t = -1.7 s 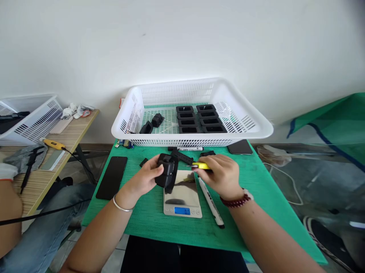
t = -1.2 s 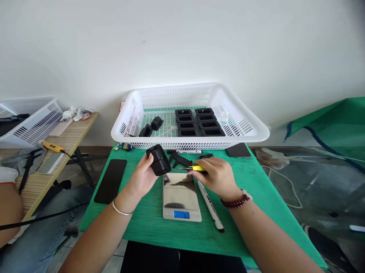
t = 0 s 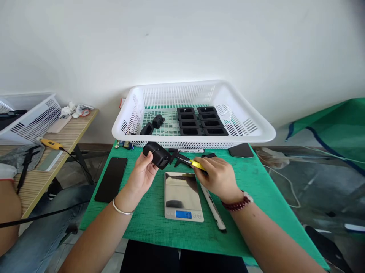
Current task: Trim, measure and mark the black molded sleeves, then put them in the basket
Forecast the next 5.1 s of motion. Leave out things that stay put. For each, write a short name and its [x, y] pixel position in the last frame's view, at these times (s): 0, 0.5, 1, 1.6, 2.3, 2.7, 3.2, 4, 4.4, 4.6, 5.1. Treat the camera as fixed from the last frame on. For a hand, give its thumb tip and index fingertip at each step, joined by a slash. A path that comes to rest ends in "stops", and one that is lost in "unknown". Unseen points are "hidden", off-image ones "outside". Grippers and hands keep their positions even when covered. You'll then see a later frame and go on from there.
black molded sleeve: [157, 155] [155, 156] [155, 156] [153, 158] [153, 159] [154, 158] [156, 160] [156, 160] [156, 160] stops
yellow utility knife: [196, 165] [195, 168] [194, 169] [194, 169] [190, 173] [190, 173] [192, 170] [192, 171] [191, 173] [193, 168] [194, 167]
right hand: [195, 166]/[193, 163] [194, 167]/[194, 166] [192, 169]/[192, 169] [190, 170]/[192, 170] [188, 173]/[190, 173] [187, 174]/[190, 173] [187, 172]/[194, 173] [186, 174]/[193, 174] [186, 174]/[192, 174] [187, 171]/[194, 172] [188, 170]/[192, 171]

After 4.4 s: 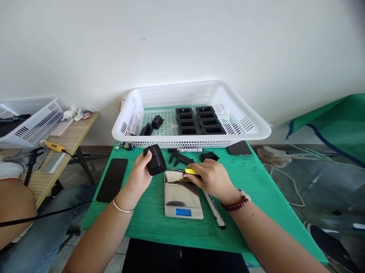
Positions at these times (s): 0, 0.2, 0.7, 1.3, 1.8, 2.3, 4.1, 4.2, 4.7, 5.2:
black molded sleeve: [155, 159] [155, 160] [156, 162] [154, 162] [154, 162] [155, 162] hidden [157, 171] [158, 165] [158, 162]
yellow utility knife: [190, 171] [191, 167] [192, 166] [190, 174] [190, 174] [188, 174] [190, 176] [191, 175] [205, 162] [204, 156]
right hand: [185, 173]/[191, 173] [186, 170]/[192, 171] [186, 168]/[191, 170] [184, 175]/[189, 173] [184, 175]/[190, 173] [183, 177]/[188, 174] [184, 176]/[189, 172] [185, 176]/[189, 172] [198, 164]/[196, 156] [199, 159]/[195, 153]

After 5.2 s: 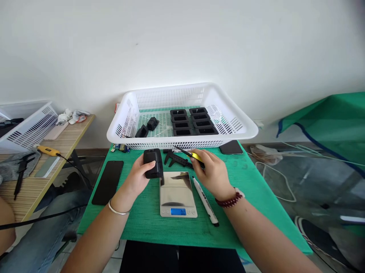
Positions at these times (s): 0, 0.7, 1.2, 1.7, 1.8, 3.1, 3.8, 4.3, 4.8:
black molded sleeve: [153, 164] [156, 159] [159, 165] [157, 167] [157, 167] [154, 171] stops
yellow utility knife: [196, 157] [191, 166] [194, 162] [194, 164] [193, 166] [192, 169] stops
left hand: [155, 161]/[156, 156] [156, 161]/[154, 150] [159, 164]/[157, 157] [154, 163]/[155, 156] [154, 162]/[155, 156] [158, 165]/[158, 161] stops
right hand: [192, 159]/[188, 154] [183, 166]/[186, 165] [186, 163]/[188, 163] [186, 165]/[190, 164] [185, 167]/[190, 165] [183, 170]/[190, 169] [181, 174]/[190, 172] [183, 170]/[191, 170] [182, 171]/[190, 170]

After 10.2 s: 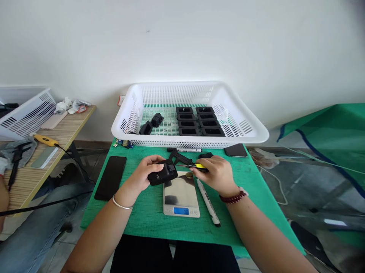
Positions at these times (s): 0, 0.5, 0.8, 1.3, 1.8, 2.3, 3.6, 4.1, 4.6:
black molded sleeve: [163, 172] [161, 170] [162, 172] [162, 171] [164, 175] [164, 176] [167, 166] [166, 167] [164, 162]
left hand: [163, 165]/[165, 162] [163, 163]/[164, 160] [162, 163]/[164, 160] [163, 163]/[165, 161] [165, 165]/[167, 163] [166, 168]/[169, 165] [165, 159]/[167, 156] [166, 168]/[166, 157] [160, 161]/[160, 154]

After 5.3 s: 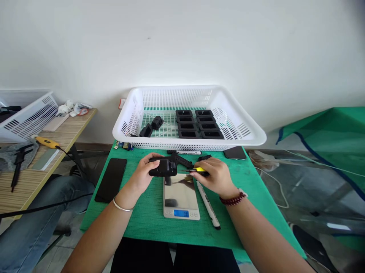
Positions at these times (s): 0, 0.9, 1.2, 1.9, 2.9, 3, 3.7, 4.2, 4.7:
black molded sleeve: [163, 167] [167, 171] [170, 173] [167, 172] [162, 169] [162, 168] [162, 167] [163, 170] [164, 173]
left hand: [160, 162]/[162, 159] [165, 166]/[166, 162] [170, 173]/[171, 168] [163, 165]/[167, 162] [157, 161]/[161, 158] [157, 162]/[162, 158] [158, 162]/[161, 158] [160, 164]/[163, 161] [160, 165]/[163, 162]

